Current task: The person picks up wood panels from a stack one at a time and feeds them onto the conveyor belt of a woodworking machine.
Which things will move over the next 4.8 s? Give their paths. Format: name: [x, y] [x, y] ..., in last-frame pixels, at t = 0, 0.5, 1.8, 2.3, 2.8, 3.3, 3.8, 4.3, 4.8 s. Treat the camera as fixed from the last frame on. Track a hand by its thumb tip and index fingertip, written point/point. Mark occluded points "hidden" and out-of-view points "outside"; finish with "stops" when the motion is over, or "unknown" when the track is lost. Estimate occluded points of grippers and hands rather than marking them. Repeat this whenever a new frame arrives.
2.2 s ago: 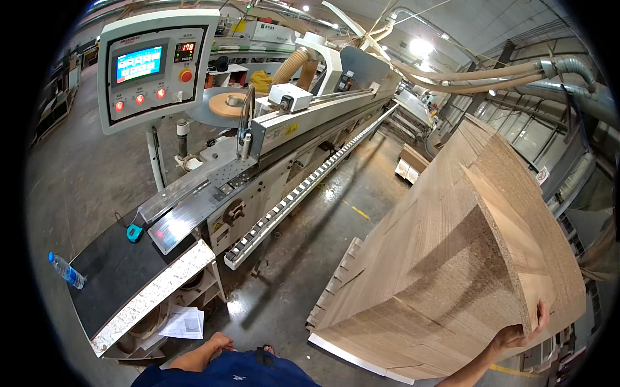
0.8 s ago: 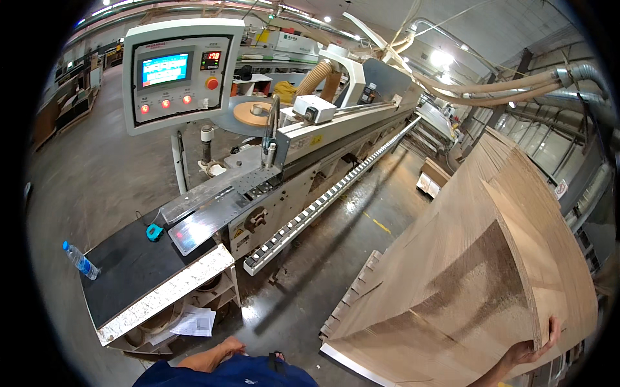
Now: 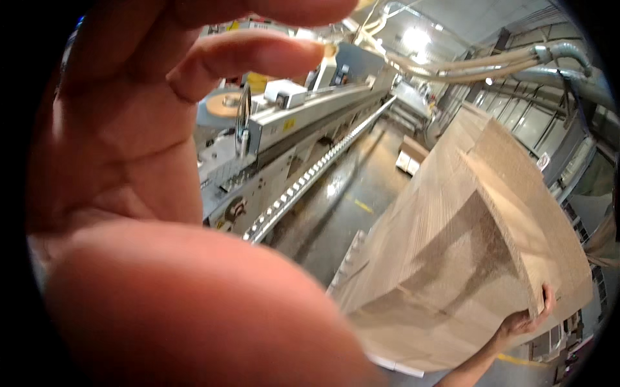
light oak wood panel: [523, 232] [522, 229] [522, 233] [513, 228] [508, 244] [293, 294] [143, 307] [141, 289] [155, 248]
left hand: [232, 267]/[207, 113] [258, 228]/[241, 99] [255, 180]/[239, 55] [471, 217]/[464, 231] [480, 257]/[475, 258] [214, 302]/[239, 283] [137, 354]/[139, 346] [137, 353]/[139, 348] [140, 338]/[143, 337]
right hand: [534, 312]/[549, 292] [537, 306]/[552, 288] [537, 313]/[550, 291] [525, 310]/[538, 287] [537, 351]/[555, 333] [458, 370]/[469, 351] [288, 322]/[288, 308] [251, 282]/[248, 277] [255, 273]/[265, 270]

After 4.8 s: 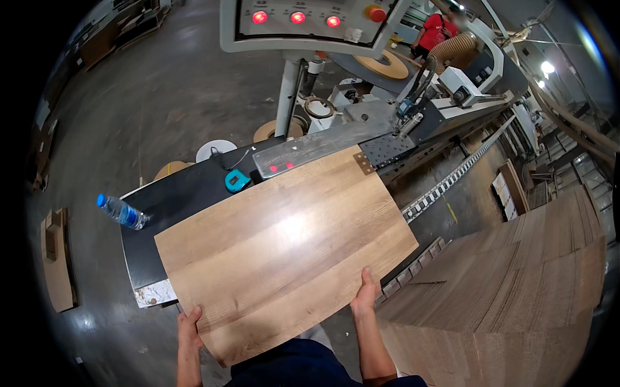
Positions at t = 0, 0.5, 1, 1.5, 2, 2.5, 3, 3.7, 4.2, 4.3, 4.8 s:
light oak wood panel: [286, 252] [340, 219] [373, 207] [409, 196] [445, 181] [495, 166] [570, 207] [563, 222] stops
left hand: [199, 308]/[201, 301] [234, 291]/[232, 287] [263, 274]/[260, 272] [303, 246]/[301, 250] [345, 218]/[340, 223] [376, 196]/[368, 205] [395, 197]/[384, 193] [315, 301]/[311, 298] [250, 311]/[249, 312] [248, 310]/[248, 311] [269, 304]/[270, 307]
right hand: [364, 270]/[371, 265] [394, 250]/[394, 249] [411, 235]/[412, 236] [400, 243]/[395, 242] [414, 231]/[409, 229] [434, 211]/[430, 209] [436, 213]/[426, 209] [368, 324]/[365, 323] [379, 311]/[374, 313] [378, 314]/[373, 315] [385, 321]/[380, 322]

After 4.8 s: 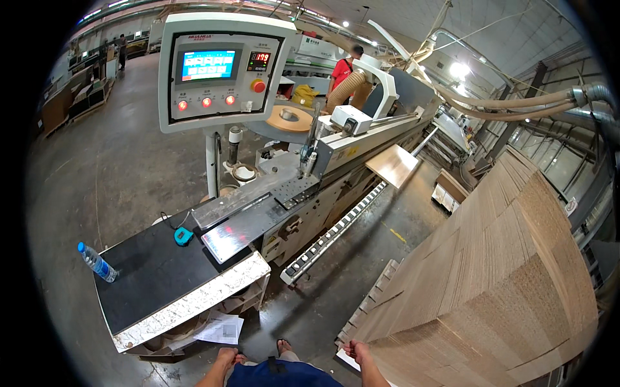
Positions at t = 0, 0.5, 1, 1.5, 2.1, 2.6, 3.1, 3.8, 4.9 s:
right hand: [352, 341]/[348, 343] [344, 348]/[340, 350] [338, 342]/[334, 345] [337, 344]/[333, 347] [337, 342]/[333, 345] [335, 343]/[332, 345] [334, 343]/[330, 346] stops

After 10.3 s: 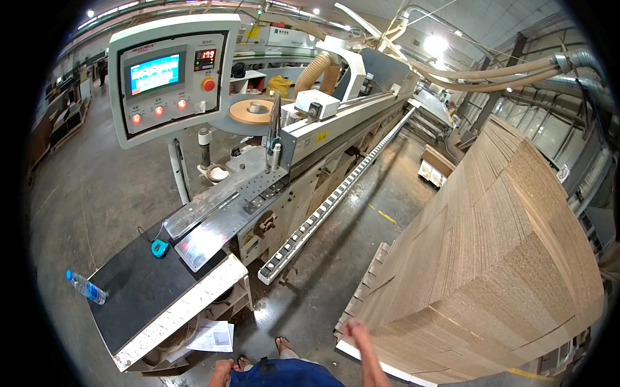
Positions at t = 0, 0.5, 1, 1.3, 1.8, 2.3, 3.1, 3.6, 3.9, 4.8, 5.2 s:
light oak wood panel: [543, 215] [549, 224] [542, 223] stops
left hand: [234, 360]/[236, 363] [235, 353]/[236, 353] [232, 351]/[232, 351] [233, 352]/[233, 352] stops
right hand: [353, 324]/[350, 327] [557, 229]/[571, 221] [547, 226]/[539, 235] [548, 231]/[540, 234] [528, 238]/[539, 232] [533, 242]/[538, 229] stops

